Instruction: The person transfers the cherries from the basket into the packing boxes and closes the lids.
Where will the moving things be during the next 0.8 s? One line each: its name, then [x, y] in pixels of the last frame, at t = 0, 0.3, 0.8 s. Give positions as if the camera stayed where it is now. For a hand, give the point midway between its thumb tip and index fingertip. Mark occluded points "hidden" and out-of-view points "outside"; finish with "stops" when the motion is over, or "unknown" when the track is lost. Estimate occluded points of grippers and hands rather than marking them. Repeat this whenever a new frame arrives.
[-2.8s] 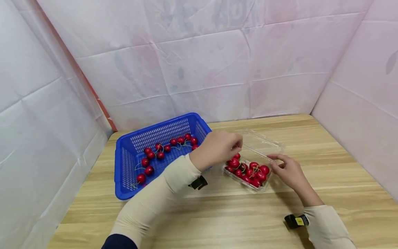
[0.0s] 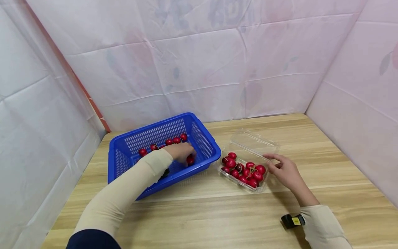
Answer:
pair of red cherries: [190, 160] [189, 161] [186, 149]
left hand: [196, 165] [194, 167] [191, 156]

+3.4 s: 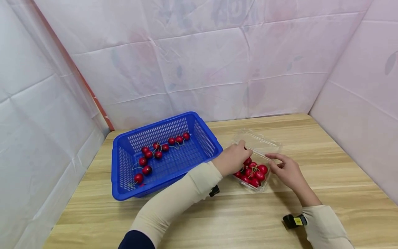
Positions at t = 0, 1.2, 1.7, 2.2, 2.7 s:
left hand: [254, 160] [253, 167] [255, 165] [256, 165] [249, 169]

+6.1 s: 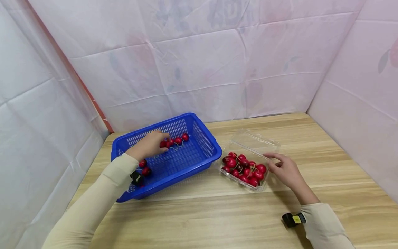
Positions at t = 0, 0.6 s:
pair of red cherries: [165, 144] [182, 142]
left hand: [174, 148] [193, 146]

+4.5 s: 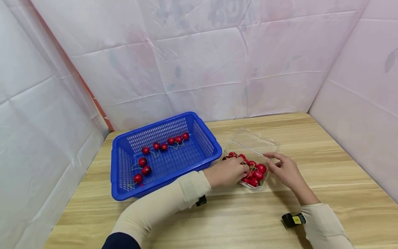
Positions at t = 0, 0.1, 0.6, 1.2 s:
left hand: [254, 177] [254, 177] [255, 177] [230, 167]

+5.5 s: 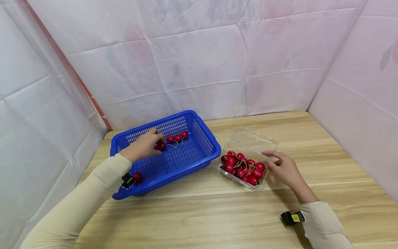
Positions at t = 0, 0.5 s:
pair of dark red cherries: [160, 146] [169, 138]
left hand: [167, 150] [178, 141]

